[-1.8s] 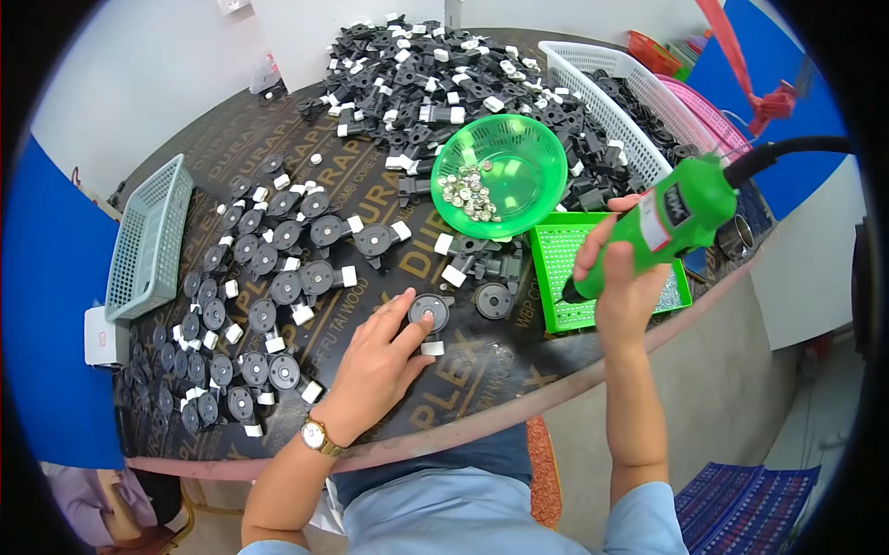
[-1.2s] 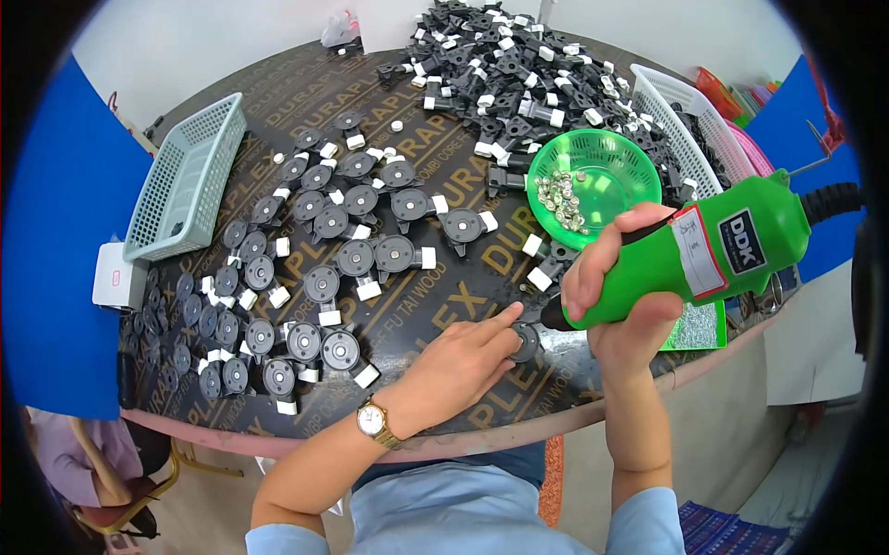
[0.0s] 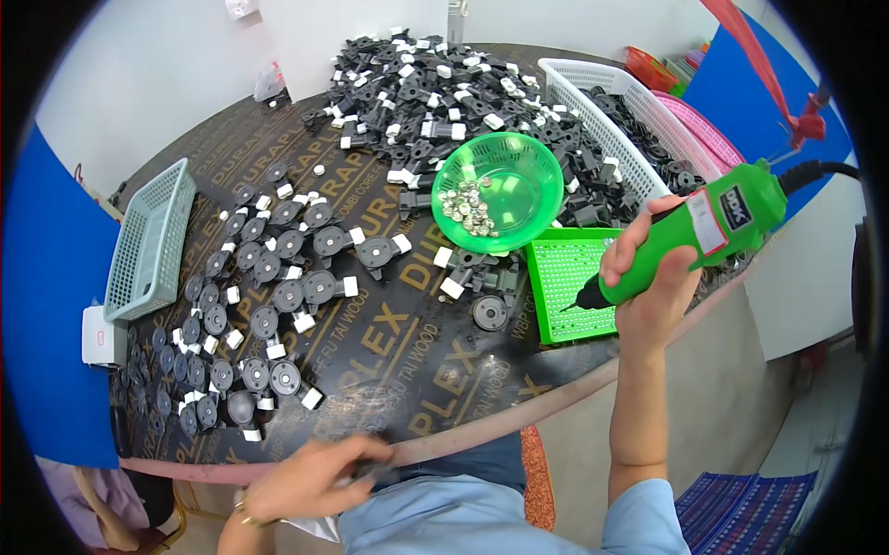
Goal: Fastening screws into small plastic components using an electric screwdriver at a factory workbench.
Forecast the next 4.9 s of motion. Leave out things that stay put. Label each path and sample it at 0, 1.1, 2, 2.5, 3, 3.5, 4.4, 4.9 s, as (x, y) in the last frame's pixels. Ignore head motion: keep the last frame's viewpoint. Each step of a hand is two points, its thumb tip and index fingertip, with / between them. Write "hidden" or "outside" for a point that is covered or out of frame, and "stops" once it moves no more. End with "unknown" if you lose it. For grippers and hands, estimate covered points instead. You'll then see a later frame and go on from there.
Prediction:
green electric screwdriver: (690, 233) (645, 244) (524, 258) (472, 287) (454, 244) (675, 256) (656, 264) (552, 253)
round black plastic component with white tab: (320, 286) (320, 286) (435, 366) (435, 368) (435, 366) (407, 362) (415, 358) (421, 358)
left hand: (370, 481)/(381, 456) (330, 525)/(336, 517) (435, 393)/(434, 364) (434, 395)/(435, 366) (432, 393)/(435, 366) (401, 394)/(403, 368) (412, 390)/(406, 374) (423, 384)/(419, 364)
right hand: (695, 259)/(652, 203) (625, 276)/(605, 224) (504, 364)/(455, 225) (408, 392)/(402, 276) (358, 311)/(397, 245) (664, 293)/(630, 229) (632, 298)/(615, 232) (544, 326)/(482, 212)

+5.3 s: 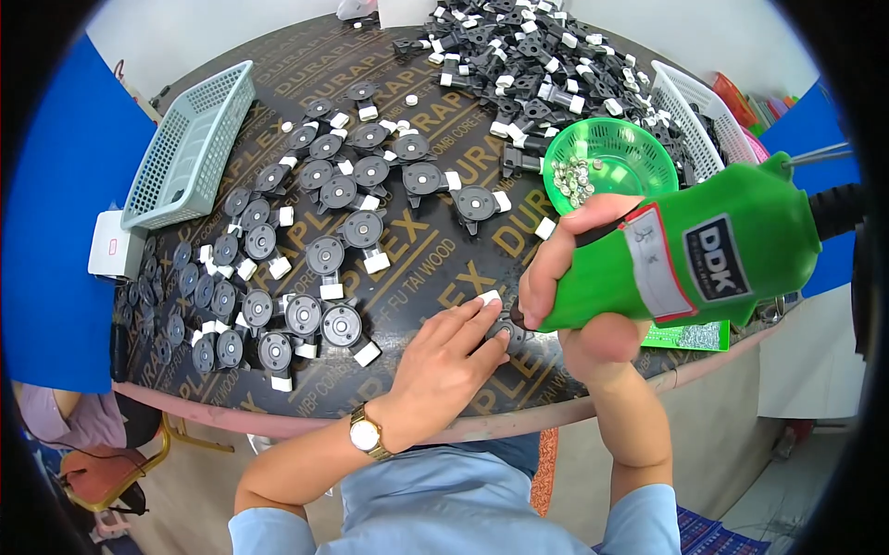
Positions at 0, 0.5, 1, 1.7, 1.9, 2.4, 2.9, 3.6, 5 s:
green electric screwdriver: (674, 258) (652, 254) (622, 237) (769, 307) (763, 305) (753, 295) (730, 301) (637, 286) (759, 319)
round black plastic component with white tab: (506, 332) (503, 332) (508, 331) (481, 337) (479, 337) (482, 336) (502, 340) (511, 343) hidden
left hand: (497, 362)/(500, 336) (497, 362)/(500, 336) (496, 362)/(501, 334) (493, 367)/(478, 350) (490, 367)/(476, 349) (491, 370)/(479, 348) (499, 368)/(499, 348) (502, 372)/(511, 354) (291, 433)/(294, 422)
right hand: (639, 369)/(569, 201) (586, 348)/(553, 208) (490, 298)/(534, 225) (766, 345)/(740, 266) (751, 342)/(725, 263) (738, 327)/(717, 259) (729, 391)/(662, 231) (526, 347)/(565, 247) (742, 374)/(719, 281)

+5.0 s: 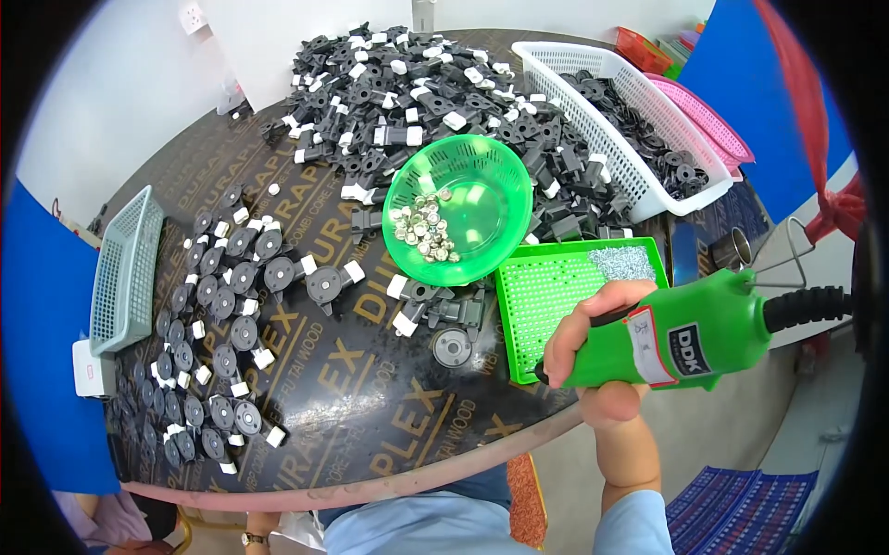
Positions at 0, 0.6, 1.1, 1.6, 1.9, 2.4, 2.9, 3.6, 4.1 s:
green electric screwdriver: (658, 337) (646, 340) (708, 361) (385, 392) (360, 417) (371, 347) (674, 317) (641, 311) (567, 377)
round black plastic component with white tab: (325, 284) (325, 284) (334, 305) (377, 398) stops
left hand: (282, 504)/(281, 494) (319, 529)/(321, 520) (345, 339)/(334, 300) (379, 430)/(373, 388) (374, 429)/(371, 388) (375, 430)/(373, 388) (381, 429)/(364, 389) stops
right hand: (624, 431)/(593, 296) (611, 398)/(608, 284) (715, 443)/(671, 251) (370, 497)/(362, 296) (342, 509)/(332, 340) (294, 398)/(338, 310) (679, 364)/(637, 261) (612, 369)/(603, 260) (605, 516)/(522, 253)

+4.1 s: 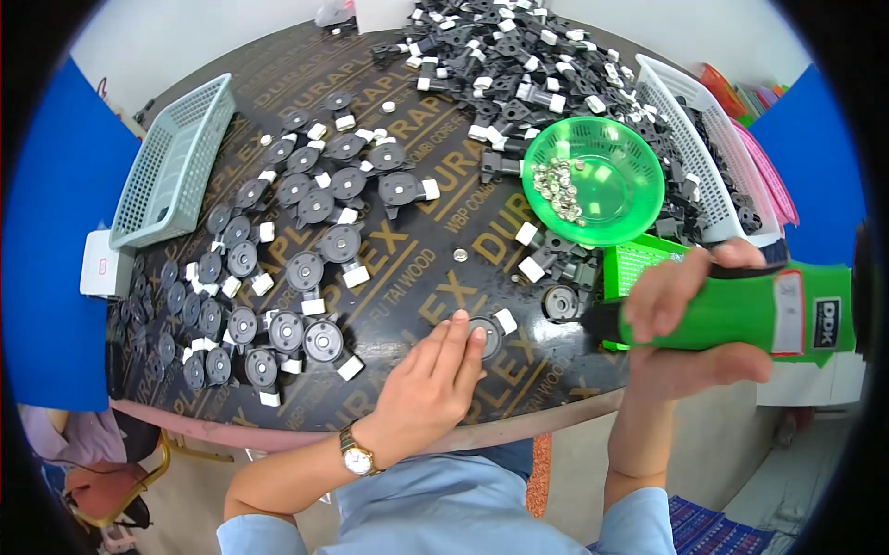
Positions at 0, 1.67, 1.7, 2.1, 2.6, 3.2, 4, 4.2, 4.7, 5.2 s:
green electric screwdriver: (750, 312) (757, 286) (749, 288) (743, 288) (739, 283) (765, 283) (559, 164) (547, 165) (526, 140) (783, 288)
round black plastic component with white tab: (482, 337) (463, 312) (464, 309) (468, 311) (468, 299) (466, 294) (456, 293) (456, 294) (459, 292) (369, 486)
left hand: (473, 372)/(474, 332) (462, 338)/(453, 323) (462, 337)/(453, 321) (433, 342)/(452, 314) (442, 328)/(454, 299) (472, 320)/(453, 297) (474, 317)/(457, 296) (475, 316)/(457, 297) (476, 314)/(459, 296) (366, 492)/(371, 465)
right hand: (770, 401)/(720, 231) (765, 322)/(737, 245) (753, 324)/(727, 246) (733, 326)/(708, 249) (723, 323)/(701, 247) (774, 343)/(717, 210) (486, 249)/(483, 140) (473, 253)/(475, 143) (404, 212)/(467, 160) (783, 322)/(747, 237)

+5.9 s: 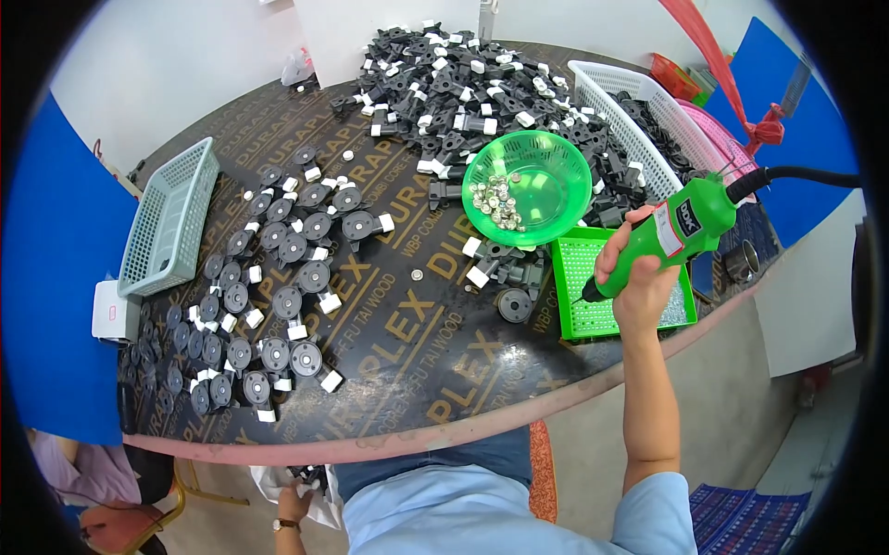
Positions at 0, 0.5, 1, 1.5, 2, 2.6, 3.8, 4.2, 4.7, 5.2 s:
green electric screwdriver: (667, 236) (665, 232) (702, 250) (527, 193) (454, 171) (633, 230) (701, 221) (546, 223) (500, 205) (693, 219)
round black plastic component with white tab: (306, 358) (306, 358) (354, 361) (436, 300) (432, 300) (471, 332) (449, 330) (448, 329) (450, 329) (430, 317)
left hand: (310, 492)/(299, 480) (291, 444)/(281, 420) (367, 405)/(358, 360) (447, 348)/(439, 300) (443, 347)/(437, 302) (464, 376)/(475, 334) (436, 364)/(449, 340) (432, 360)/(453, 332) (432, 362)/(455, 332) (411, 346)/(434, 319)
right hand: (653, 264)/(632, 212) (649, 256)/(634, 213) (704, 273)/(674, 205) (491, 255)/(470, 167) (383, 235)/(416, 186) (630, 263)/(573, 202) (670, 228)/(663, 188) (499, 282)/(491, 200) (414, 270)/(449, 217) (674, 245)/(646, 189)

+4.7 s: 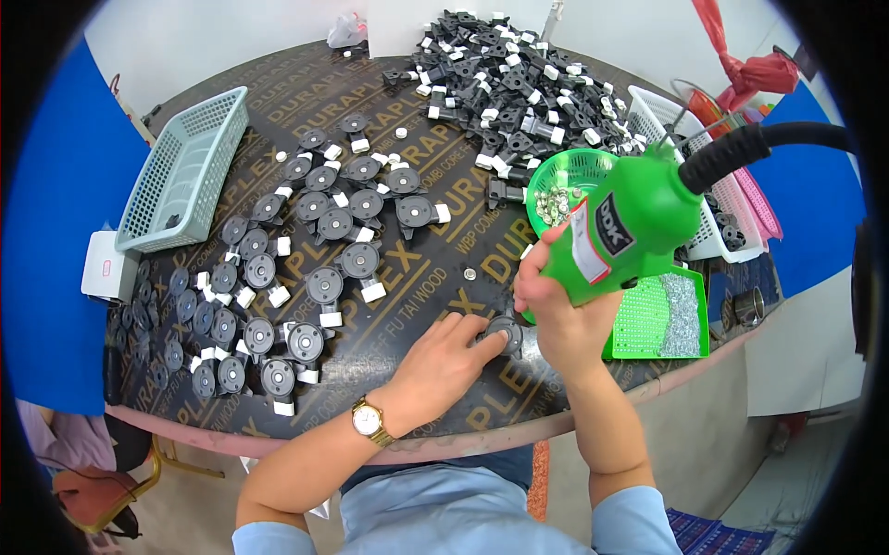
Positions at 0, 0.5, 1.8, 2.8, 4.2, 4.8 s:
green electric screwdriver: (611, 233) (753, 280) (728, 279) (581, 230) (708, 260) (746, 277)
round black plastic component with white tab: (503, 336) (480, 322) (500, 332) (493, 341) hidden hidden
left hand: (473, 366)/(503, 339) (453, 347)/(483, 323) (479, 362)/(501, 331) (499, 366)/(505, 333) (302, 482)/(291, 470) (414, 259)/(407, 231)
right hand: (518, 281)/(548, 230) (742, 302)/(715, 241) (744, 311)/(697, 225) (482, 275)/(521, 226) (698, 274)/(681, 235) (744, 293)/(720, 241)

